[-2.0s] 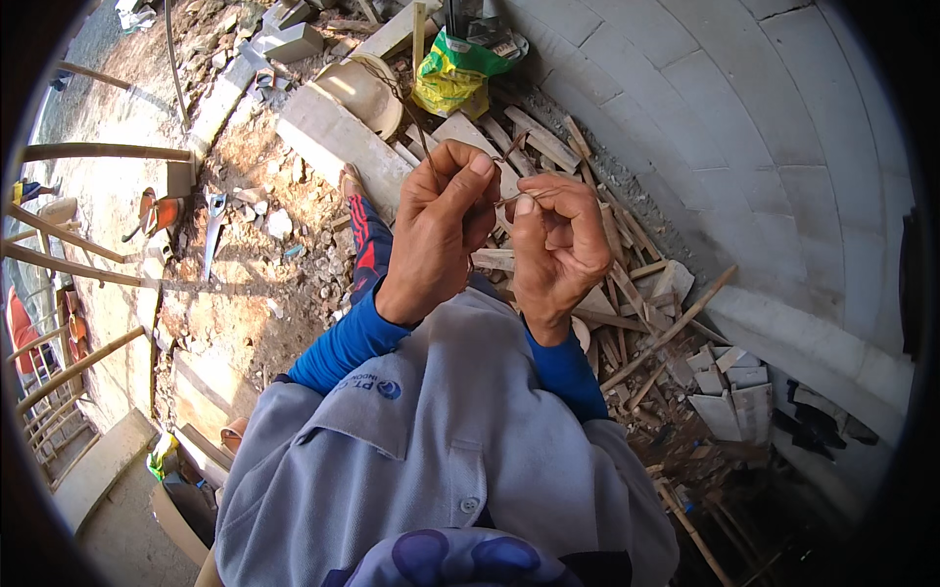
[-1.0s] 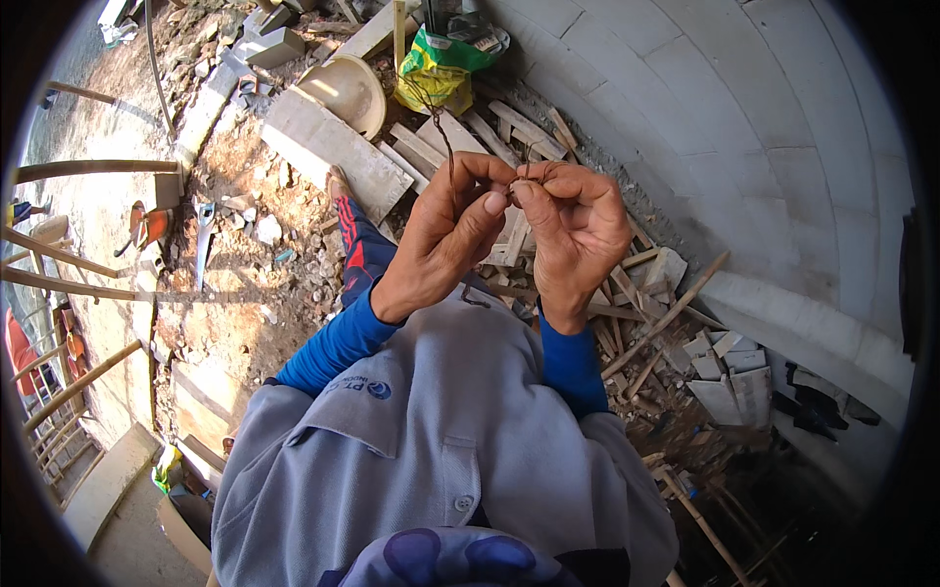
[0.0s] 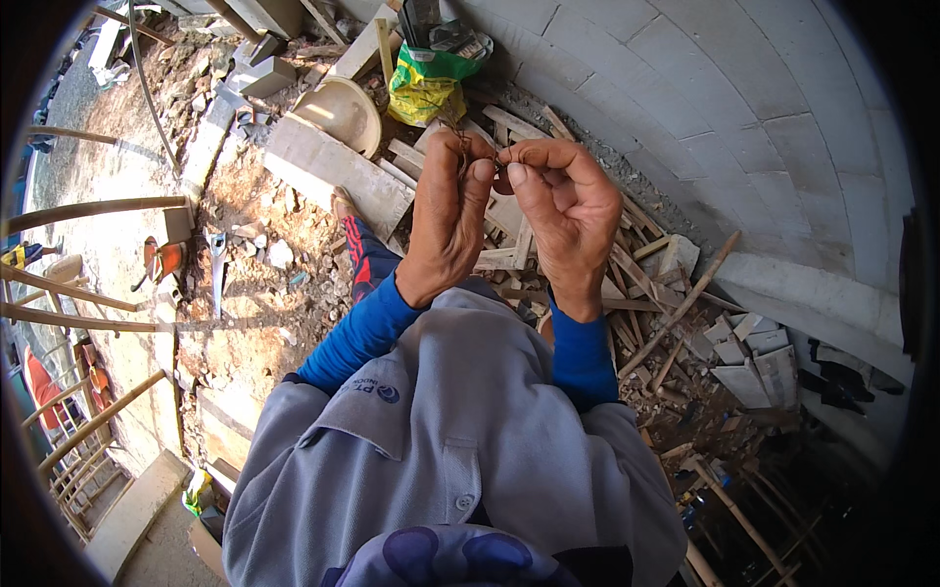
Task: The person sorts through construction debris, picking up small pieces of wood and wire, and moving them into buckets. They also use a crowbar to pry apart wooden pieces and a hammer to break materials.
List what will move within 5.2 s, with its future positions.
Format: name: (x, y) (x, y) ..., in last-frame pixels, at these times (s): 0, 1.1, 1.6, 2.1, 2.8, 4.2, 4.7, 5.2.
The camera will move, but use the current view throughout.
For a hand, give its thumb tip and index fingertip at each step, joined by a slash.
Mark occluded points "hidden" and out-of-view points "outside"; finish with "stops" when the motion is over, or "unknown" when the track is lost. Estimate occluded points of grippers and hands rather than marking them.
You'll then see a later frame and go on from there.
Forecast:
tangled thin rusty wire: (496, 163) (508, 153) (512, 157) (494, 173) (504, 180) (489, 172) (522, 133) (530, 158)
left hand: (490, 161)/(490, 157) (522, 165)/(515, 144) (511, 150)/(519, 148) (482, 139)/(488, 151) (495, 136)/(497, 153) (347, 83)/(389, 68) (509, 178)/(509, 159) (483, 155)/(505, 170)
right hand: (518, 167)/(519, 152) (535, 159)/(533, 148) (520, 163)/(517, 157) (516, 169)/(513, 158) (537, 172)/(535, 163) (662, 144)/(650, 138) (704, 154)/(690, 144) (730, 178)/(717, 167)

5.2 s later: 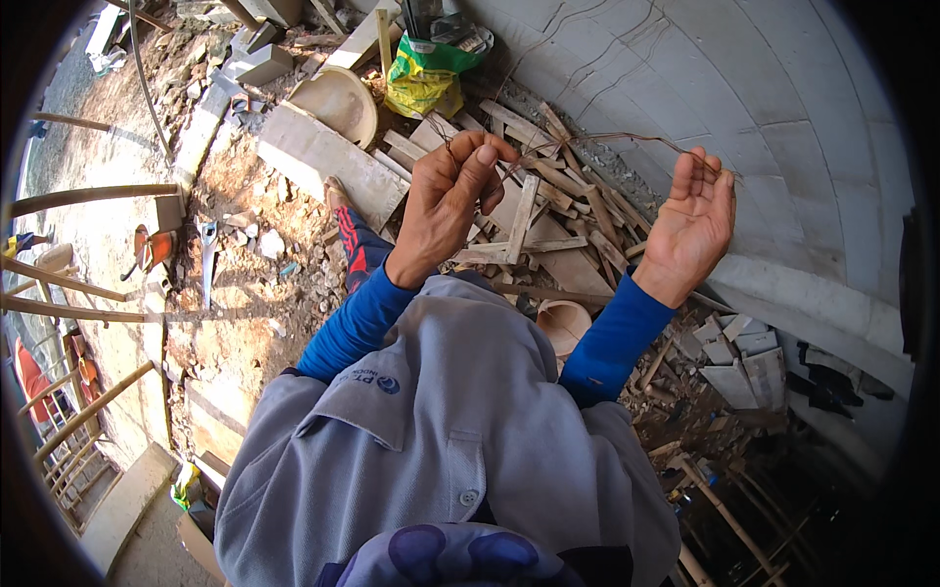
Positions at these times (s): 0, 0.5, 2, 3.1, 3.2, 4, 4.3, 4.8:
tangled thin rusty wire: (536, 150) (555, 158) (563, 166) (555, 207) (556, 213) (563, 208) (563, 211) (570, 201)
left hand: (491, 144)/(511, 160) (530, 174)/(522, 173) (510, 128)/(537, 173) (519, 162)/(547, 174) (524, 171)/(550, 175) (550, 211)/(568, 153) (548, 208)/(568, 153) (559, 210)/(572, 207)
right hand: (730, 177)/(718, 167) (747, 173)/(740, 166) (594, 163)/(582, 162) (623, 219)/(608, 212) (627, 220)/(612, 212) (576, 227)/(585, 220) (576, 230)/(580, 224) (585, 224)/(584, 211)

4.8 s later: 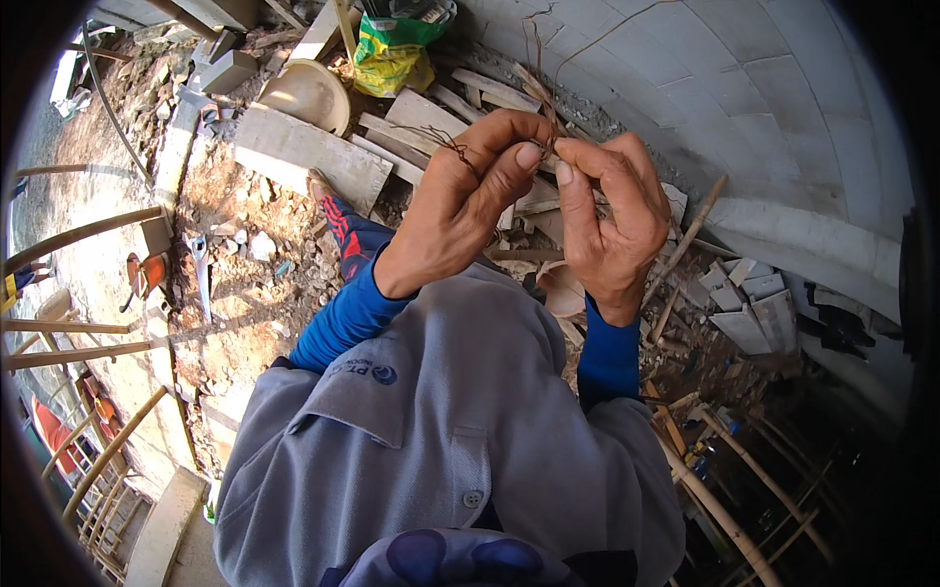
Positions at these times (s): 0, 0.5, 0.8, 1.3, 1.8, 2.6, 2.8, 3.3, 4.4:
tangled thin rusty wire: (551, 139) (551, 142) (544, 144) (559, 145) (537, 135) (546, 135) (534, 124) (534, 130) (514, 138)
left hand: (539, 148)/(555, 146) (528, 136)/(567, 127) (517, 140)/(563, 128) (550, 162)/(567, 139) (512, 113)/(529, 129) (492, 101)/(527, 121) (498, 115)/(542, 127) (511, 132)/(528, 142) (477, 68)/(501, 102)
right hand: (572, 163)/(568, 148) (567, 174)/(567, 163) (559, 165)/(557, 157) (600, 106)/(597, 84) (594, 145)/(592, 135) (651, 146)/(625, 144) (643, 177)/(624, 184) (554, 140)/(546, 123) (552, 163)/(540, 149)

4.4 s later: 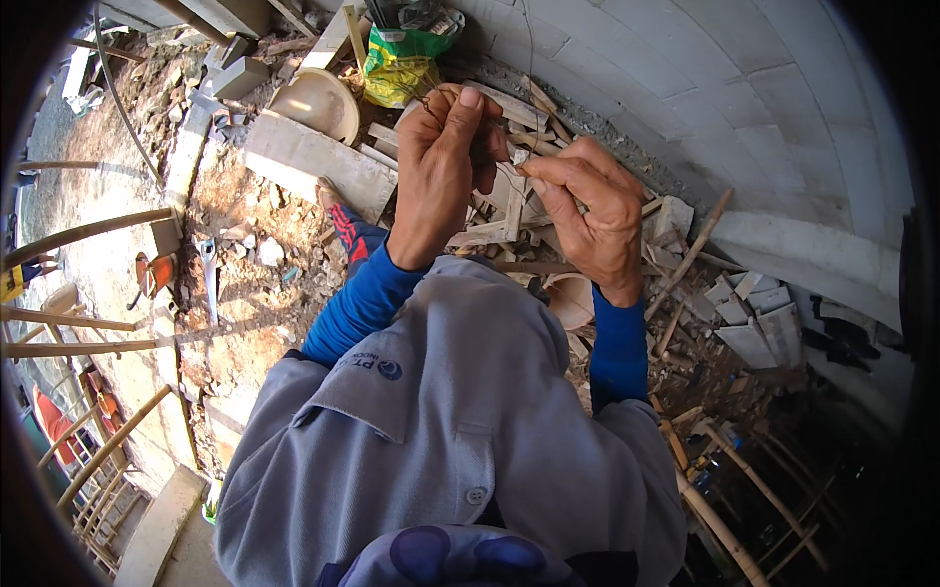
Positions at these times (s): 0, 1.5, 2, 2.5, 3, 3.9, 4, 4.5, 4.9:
tangled thin rusty wire: (507, 154) (527, 146) (530, 153) (513, 159) (503, 178) (519, 154) (517, 155) (524, 124) (513, 82)
left hand: (470, 86)/(494, 118) (521, 149)/(515, 151) (519, 179)/(518, 178) (498, 149)/(510, 168) (500, 138)/(485, 141) (489, 171)/(508, 154) (496, 175)/(513, 151) (526, 165)/(519, 165) (470, 102)/(474, 86)
right hand: (544, 178)/(532, 165) (548, 142)/(558, 128) (544, 149)/(559, 102) (526, 145)/(557, 107) (537, 214)/(564, 201) (558, 143)/(587, 139) (556, 143)/(585, 139) (580, 100)/(607, 104) (630, 124)/(619, 134)

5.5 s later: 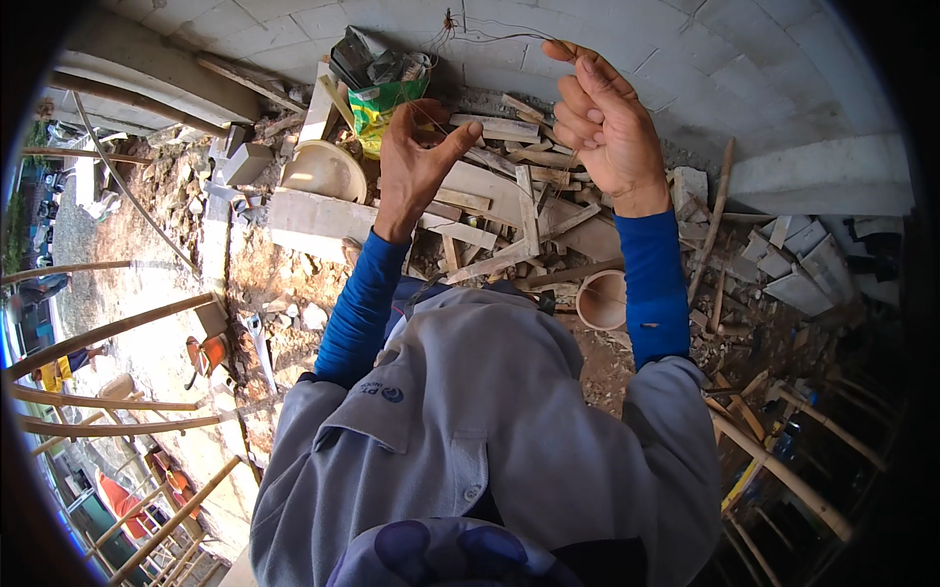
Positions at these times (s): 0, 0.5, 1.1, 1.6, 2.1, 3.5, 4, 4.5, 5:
tangled thin rusty wire: (449, 29) (467, 3) (487, 71) (494, 176) (534, 211) (468, 298) (394, 293) (333, 252) (311, 266)
left hand: (473, 125)/(444, 113) (421, 81)/(448, 78) (398, 122)/(377, 109) (480, 192)/(472, 143) (484, 189)/(464, 180) (399, 283)/(395, 284) (331, 305)/(356, 284) (282, 282)/(274, 272) (254, 283)/(246, 279)
right hand: (587, 61)/(545, 49) (578, 51)/(542, 48) (588, 100)/(569, 103) (540, 189)/(535, 187) (600, 229)/(594, 228) (554, 321)/(551, 316) (515, 282)/(512, 295) (425, 215)/(432, 228) (421, 229)/(434, 239)

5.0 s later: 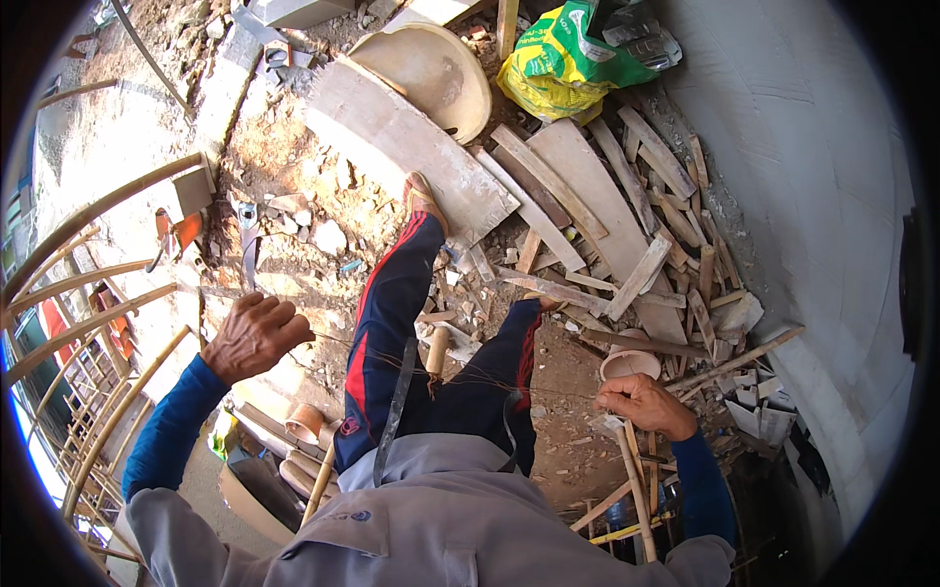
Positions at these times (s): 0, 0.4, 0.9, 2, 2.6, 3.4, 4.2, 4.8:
tangled thin rusty wire: (433, 376) (425, 427) (560, 488) (622, 498) (611, 508) (640, 503) (607, 555) (623, 549)
left hand: (308, 337)/(294, 327) (273, 324)/(251, 321) (332, 394)/(299, 403) (542, 542)/(530, 554) (559, 526)/(580, 515) (617, 531)/(590, 530) (581, 549)/(564, 540) (623, 535)/(613, 534)
right hand: (601, 401)/(600, 407) (631, 520)/(613, 520) (683, 507)/(668, 507) (649, 481)/(644, 484) (631, 501)/(625, 503) (653, 496)/(647, 498) (633, 563)/(628, 562) (644, 549)/(641, 548)

